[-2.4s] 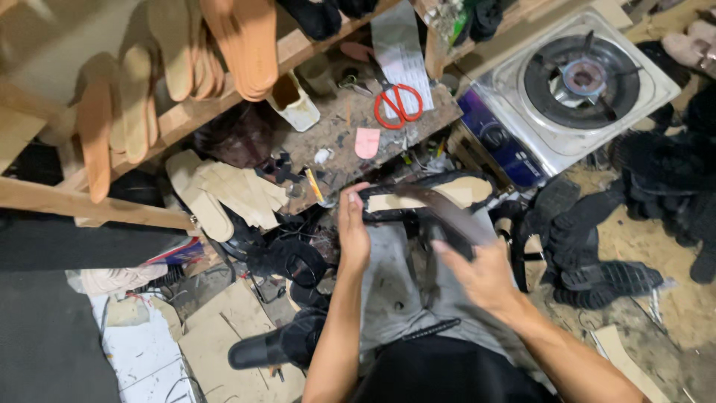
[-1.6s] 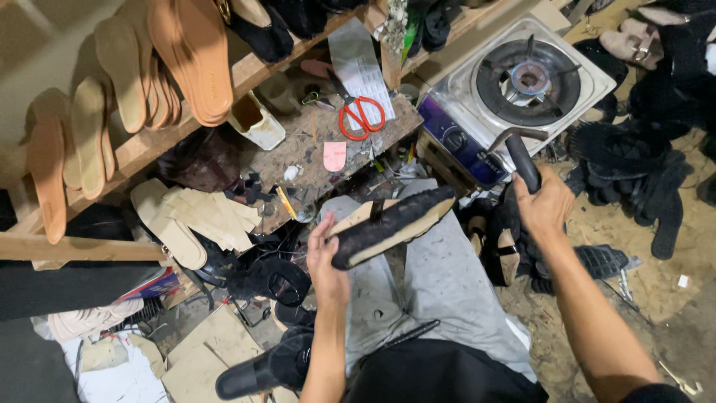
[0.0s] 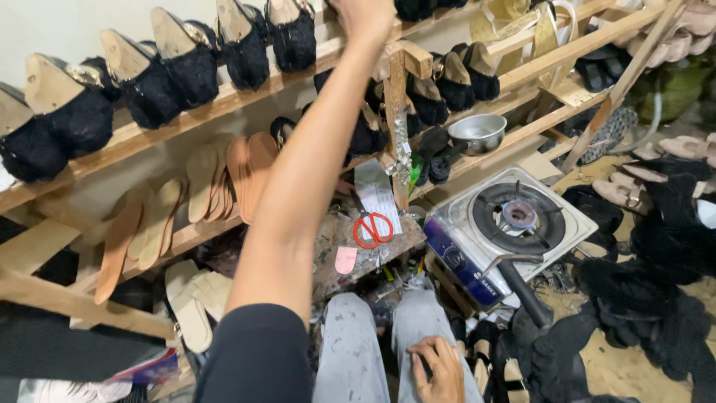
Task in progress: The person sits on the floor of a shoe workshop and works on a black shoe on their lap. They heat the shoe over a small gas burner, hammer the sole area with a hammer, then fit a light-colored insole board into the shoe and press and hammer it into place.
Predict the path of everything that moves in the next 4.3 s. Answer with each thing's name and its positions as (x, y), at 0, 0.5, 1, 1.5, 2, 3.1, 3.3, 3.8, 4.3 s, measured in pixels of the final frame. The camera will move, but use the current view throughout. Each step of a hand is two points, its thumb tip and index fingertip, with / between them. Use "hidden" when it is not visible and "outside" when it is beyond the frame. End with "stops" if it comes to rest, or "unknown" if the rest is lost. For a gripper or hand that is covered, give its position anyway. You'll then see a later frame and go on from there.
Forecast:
black shoe with gold buckle on a last: (292, 34) (298, 32) (306, 30) (387, 332) (376, 335) stops
beige insole board strip: hidden hidden hidden hidden hidden (246, 332) (300, 350) (372, 320) (535, 204)
right hand: (416, 357)/(413, 349) (416, 355)/(413, 347) (413, 350)/(411, 342) (471, 348)/(475, 334) (469, 344)/(473, 332) (463, 340)/(472, 330) (415, 362)/(415, 352) (423, 329)/(424, 332) (563, 229)/(569, 226)

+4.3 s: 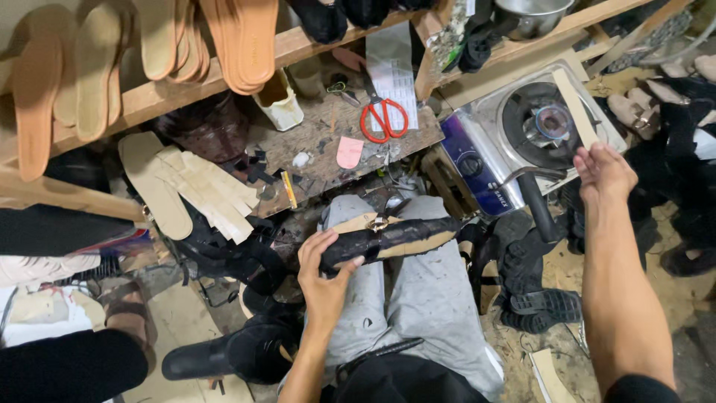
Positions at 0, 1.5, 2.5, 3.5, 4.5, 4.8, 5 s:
black-handled metal hammer: (533, 196) (533, 196) (533, 196) (533, 196) (557, 238) (425, 250) (480, 270)
black shoe with gold buckle on a last: (389, 240) (395, 221) (396, 219) (392, 216) (401, 216) stops
beige insole board strip: (575, 109) (572, 111) (580, 103) (399, 214) stops
left hand: (359, 261)/(335, 236) (351, 218)/(342, 199) (353, 213)/(343, 195) (347, 208)/(344, 196) (361, 208)/(348, 195) stops
right hand: (595, 142)/(602, 139) (586, 135)/(588, 134) (595, 118)/(605, 120) (444, 213)/(445, 210) (522, 257)/(526, 246) (419, 257)/(429, 242) (444, 264)/(454, 255)

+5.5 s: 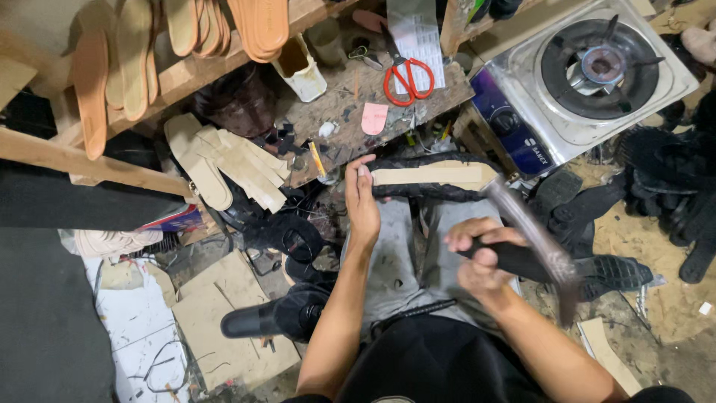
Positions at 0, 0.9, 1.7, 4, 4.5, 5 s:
black-handled metal hammer: (524, 257) (433, 201) (532, 226) (572, 134) stops
left hand: (364, 169)/(373, 158) (357, 175)/(369, 160) (382, 174)/(370, 161) unknown
right hand: (490, 257)/(491, 238) (422, 223)/(429, 208) (511, 220)/(499, 229) (451, 209)/(450, 201) stops

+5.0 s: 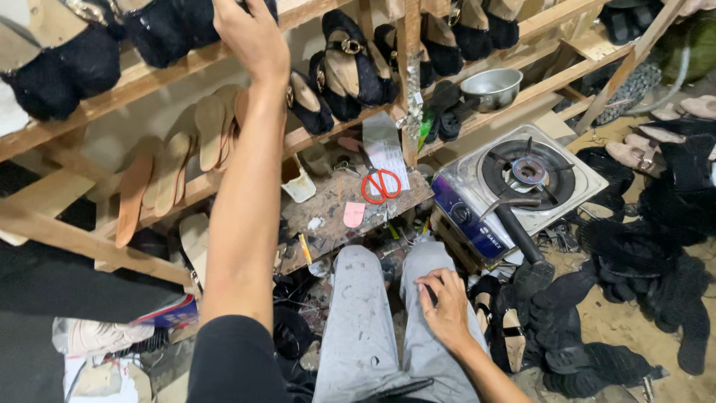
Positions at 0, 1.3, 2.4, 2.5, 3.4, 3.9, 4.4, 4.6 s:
beige insole board strip: hidden (241, 259) (377, 295) (395, 288) (548, 157) (550, 164) (438, 226) (393, 268)
right hand: (421, 288)/(419, 282) (473, 293)/(478, 274) (424, 300)/(420, 302) (440, 297)/(434, 300) (563, 173)/(567, 173) (564, 179)/(568, 179) (486, 235)/(485, 234) (440, 261)/(439, 260)

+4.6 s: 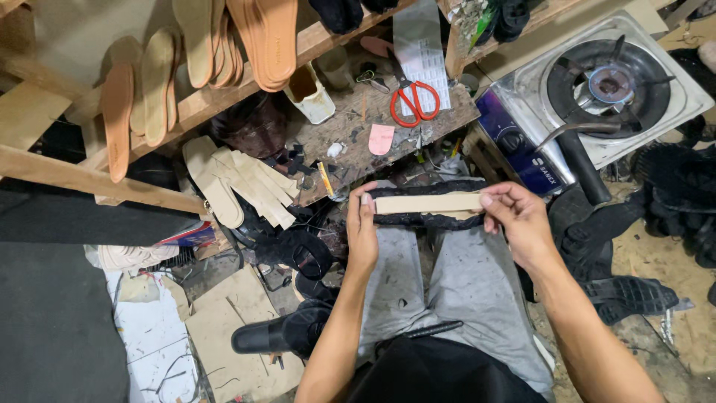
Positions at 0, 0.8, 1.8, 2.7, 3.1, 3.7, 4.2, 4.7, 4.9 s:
black-handled metal hammer: (577, 154) (570, 151) (526, 234) (470, 231) (509, 232) (524, 223) (449, 226) (493, 259) (450, 239)
left hand: (365, 199)/(376, 188) (383, 200)/(374, 187) (388, 197)/(376, 183) (388, 198)/(376, 182) (387, 197)/(376, 182) (384, 193)/(379, 182) (366, 195)/(377, 188) (353, 196)/(377, 187) (360, 196)/(374, 190)
right hand: (486, 197)/(484, 195) (546, 173)/(558, 158) (496, 251)/(509, 229) (467, 257)/(471, 242) (492, 254)/(496, 251) (510, 244)/(513, 251) (442, 251)/(445, 241) (450, 270)/(452, 258) (441, 261)/(446, 251)

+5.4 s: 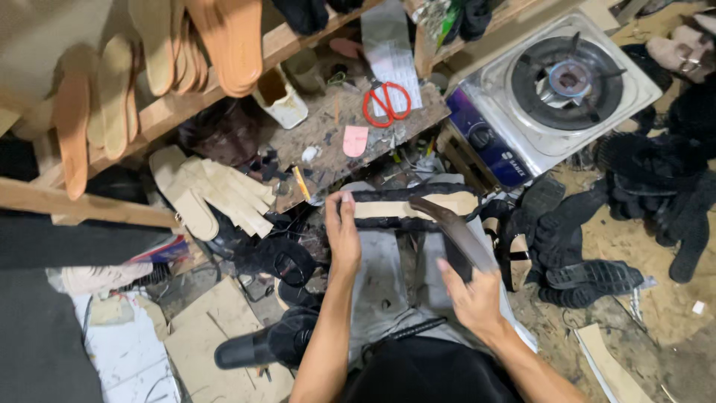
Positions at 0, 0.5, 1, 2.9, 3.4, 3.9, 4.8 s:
black-handled metal hammer: (459, 244) (486, 247) (543, 163) (541, 151) stops
black shoe with strap on a last: (412, 207) (410, 211) (413, 260) hidden hidden hidden hidden
black shoe with gold buckle on a last: hidden hidden hidden outside outside outside (408, 210)
left hand: (347, 200)/(350, 198) (345, 201)/(350, 196) (361, 265)/(359, 237) unknown
right hand: (443, 263)/(446, 252) (476, 260)/(475, 261) (542, 185)/(557, 170) (427, 235)/(426, 226) (427, 237)/(425, 229) (429, 236)/(428, 228) (491, 229)/(496, 218)

